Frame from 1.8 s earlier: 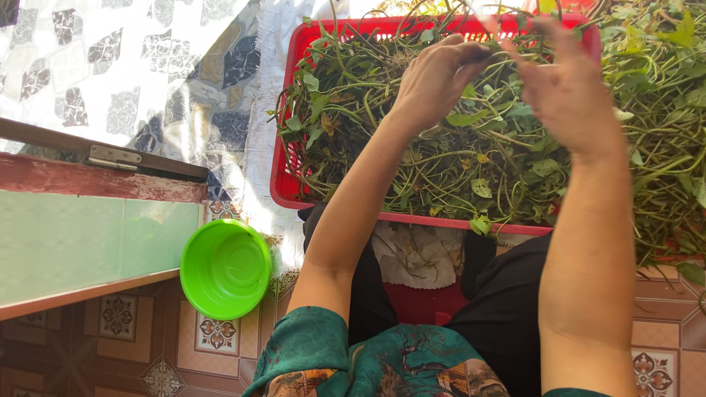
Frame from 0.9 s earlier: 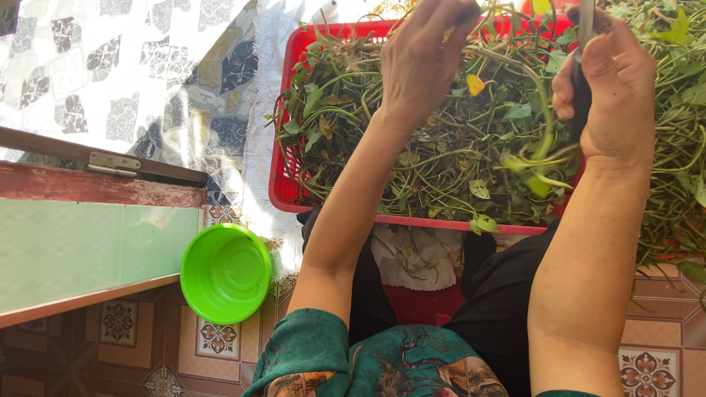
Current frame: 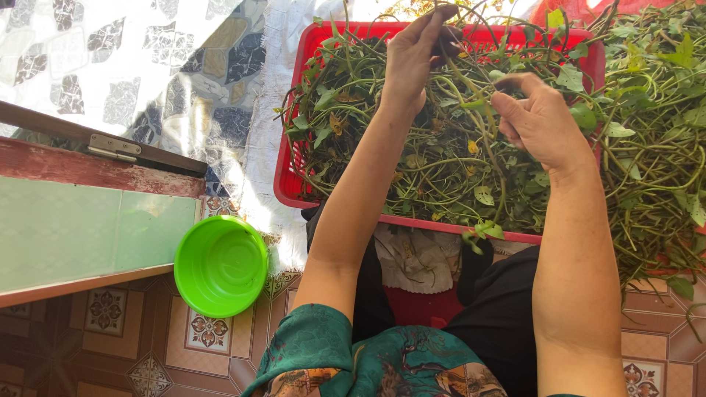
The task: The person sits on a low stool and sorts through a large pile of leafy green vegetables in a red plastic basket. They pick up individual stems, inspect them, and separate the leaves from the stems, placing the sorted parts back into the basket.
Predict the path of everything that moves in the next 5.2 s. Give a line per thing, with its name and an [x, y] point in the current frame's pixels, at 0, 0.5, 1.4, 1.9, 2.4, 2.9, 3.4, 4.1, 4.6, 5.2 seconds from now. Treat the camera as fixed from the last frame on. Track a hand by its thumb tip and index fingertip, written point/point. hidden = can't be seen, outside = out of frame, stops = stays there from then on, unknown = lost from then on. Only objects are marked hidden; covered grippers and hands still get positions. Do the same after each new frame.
black-handled knife: [502, 99] [530, 62] [554, 63] [550, 42] [504, 50] [566, 67] [561, 30] [557, 40] [544, 37] [506, 70]
long green vine stem: [469, 86] [510, 58] [462, 95] [491, 57] [469, 94] [482, 54] [507, 63] [469, 49] [484, 71] [495, 72]
left hand: [437, 17]/[454, 9] [501, 68]/[508, 58] [465, 47]/[477, 52] [488, 61]/[493, 69] [479, 61]/[489, 75] [474, 57]/[485, 52] [485, 71]/[486, 80] [451, 51]/[459, 64] [478, 81]/[487, 85] [484, 78]/[495, 79]
right hand: [496, 93]/[495, 89] [522, 77]/[546, 25] [539, 65]/[555, 43] [536, 56]/[538, 27] [512, 71]/[521, 34] [589, 52]/[559, 64] [567, 41]/[545, 60] [547, 51]/[555, 31] [542, 55]/[554, 48] [512, 82]/[523, 57]

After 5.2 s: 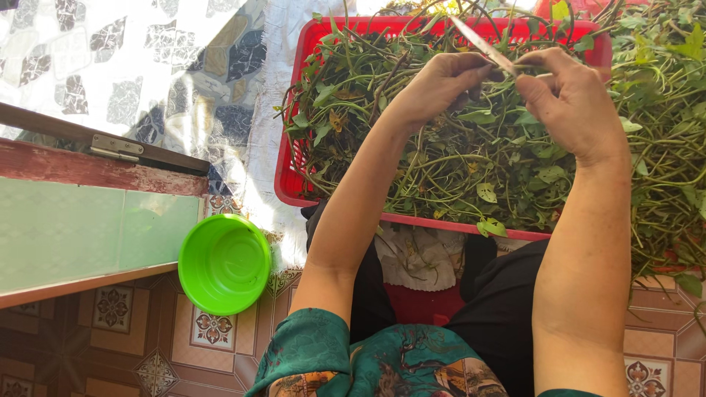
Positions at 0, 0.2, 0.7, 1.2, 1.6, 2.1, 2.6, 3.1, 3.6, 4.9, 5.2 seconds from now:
black-handled knife: [507, 66] [545, 46] [544, 50] [543, 54] [542, 58] [542, 53] [542, 50] hidden hidden hidden [496, 73]
long green vine stem: [496, 68] [511, 69] [521, 71] [537, 63] [515, 69] [495, 65] [515, 80] hidden hidden hidden hidden
left hand: [485, 74]/[497, 76] [484, 86]/[490, 91] [502, 88]/[506, 86] [484, 67]/[479, 84] [484, 83]/[487, 78] [493, 65]/[500, 70] [499, 80]/[517, 67] [460, 116]/[475, 118] [464, 72]/[464, 69] [477, 79]/[481, 81] [488, 80]/[488, 78]
right hand: [513, 78]/[525, 53] [546, 62]/[559, 54] [573, 63]/[594, 27] [639, 39]/[634, 65] [544, 73]/[596, 14] [688, 31]/[672, 74] [540, 65]/[558, 65] outside/[705, 90] outside/[678, 90] outside [498, 85]/[529, 48]

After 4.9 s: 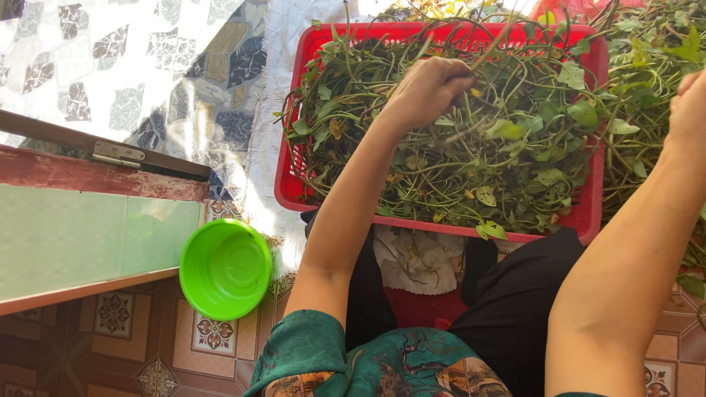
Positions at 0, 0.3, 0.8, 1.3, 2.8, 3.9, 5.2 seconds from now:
black-handled knife: hidden [489, 74] hidden hidden [499, 53] [535, 23] [514, 29]
thick brownish vine stem: [485, 61] [484, 51] [511, 44] [531, 60] [485, 63] [478, 50] [463, 29]
left hand: [470, 80]/[474, 82] [481, 80]/[481, 78] [411, 80]/[417, 48] [479, 54]/[483, 56] [476, 52]/[484, 43] [463, 55]/[469, 51] [459, 53]/[450, 46]
right hand: outside/[698, 69] [490, 85]/[521, 48] [583, 47]/[588, 55] [576, 52]/[583, 53] [505, 62]/[501, 18] [519, 38]/[514, 14] [507, 48]/[507, 20]

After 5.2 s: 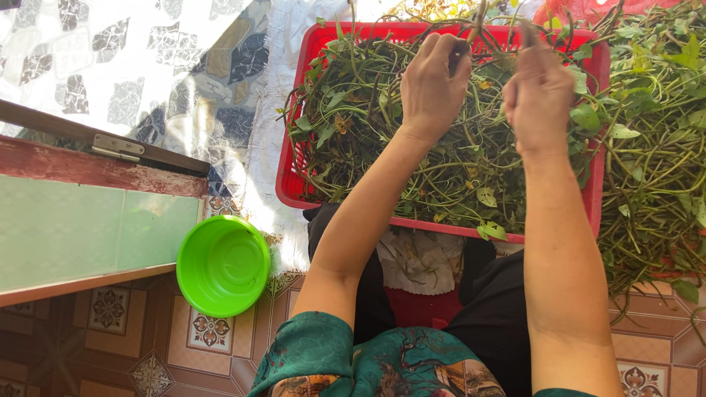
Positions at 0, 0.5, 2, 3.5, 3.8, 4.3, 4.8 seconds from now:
black-handled knife: [526, 35] [560, 26] [616, 55] hidden [509, 60] [517, 57] [526, 54]
thick brownish vine stem: [474, 33] [490, 35] [531, 42] [502, 39] [507, 64] [517, 81] [508, 57]
left hand: [469, 57]/[460, 50] [477, 56]/[470, 49] [480, 68]/[483, 71] [472, 58]/[470, 43] [481, 85]/[482, 62] [503, 93]/[507, 95] [486, 89]/[488, 73]
right hand: [519, 54]/[519, 25] [556, 42]/[550, 19] [644, 55]/[608, 48] [528, 79]/[542, 47] [521, 73]/[524, 63] [667, 36]/[665, 26] [527, 70]/[548, 57]

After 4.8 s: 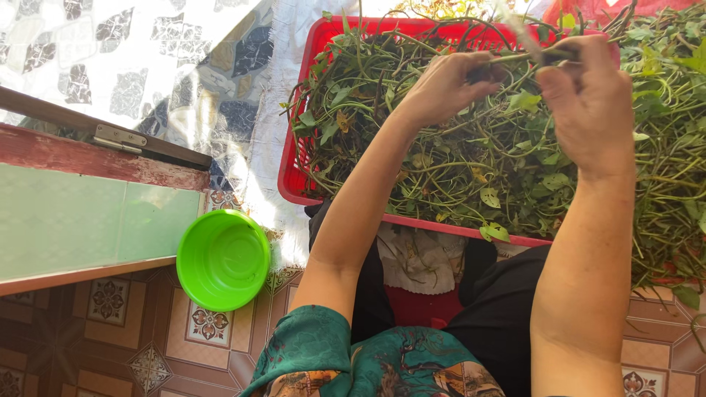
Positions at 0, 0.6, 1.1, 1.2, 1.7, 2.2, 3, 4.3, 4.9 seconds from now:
black-handled knife: [537, 55] [652, 52] [629, 46] [639, 46] [643, 55] [526, 68] hidden [594, 32] [610, 69]
thick brownish vine stem: [518, 57] [544, 18] [544, 20] [556, 21] [550, 24] [526, 57] [515, 52] hidden hidden
thin leafy vine stem: hidden hidden hidden hidden hidden hidden hidden [485, 78] [517, 77]
left hand: [495, 89]/[497, 74] [480, 64]/[486, 53] [488, 63]/[501, 50] [491, 57]/[491, 49] [509, 103]/[502, 32] [505, 74]/[518, 81] [491, 67]/[498, 76] [490, 87]/[481, 74] [509, 78]/[523, 91]
right hand: [539, 71]/[559, 58] [678, 52]/[653, 71] [647, 48]/[626, 72] [656, 46]/[633, 70] [681, 57]/[639, 79] [531, 78]/[560, 30] [638, 42]/[673, 6] [592, 46]/[619, 22] [615, 75]/[609, 29]

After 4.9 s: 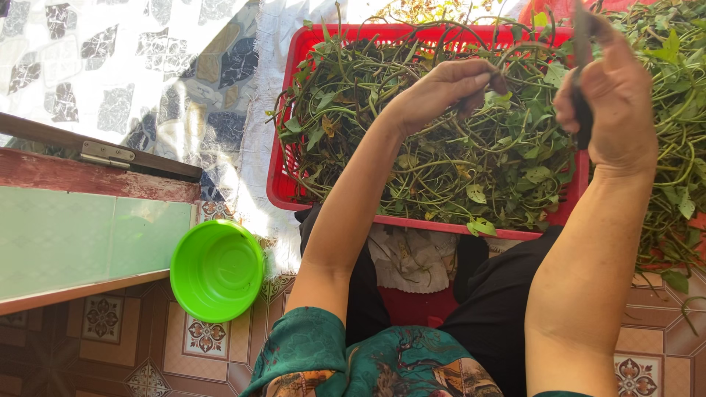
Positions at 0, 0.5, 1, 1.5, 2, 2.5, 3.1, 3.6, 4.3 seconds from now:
black-handled knife: [582, 64] [544, 46] [511, 72] [556, 76] [612, 80] [572, 79] [526, 77] [506, 51] [529, 65]
thin leafy vine stem: [496, 75] [509, 69] [511, 74] hidden hidden hidden hidden hidden hidden
curved vine stem with roots: hidden hidden hidden hidden [502, 60] [489, 50] [469, 30] [478, 43] [504, 50]
left hand: [488, 76]/[503, 89] [482, 91]/[485, 96] [497, 76]/[508, 65] [456, 113]/[458, 107] [462, 52]/[463, 48] [462, 63]/[463, 45] [429, 40]/[429, 38] [455, 49]/[459, 48] [490, 63]/[495, 56]
right hand: [586, 70]/[580, 25] [549, 61]/[570, 61] [518, 86]/[526, 64] [680, 57]/outside [624, 55]/[608, 34] [514, 76]/[533, 39] [539, 84]/[518, 74] [508, 68]/[521, 40] [553, 54]/[535, 42]

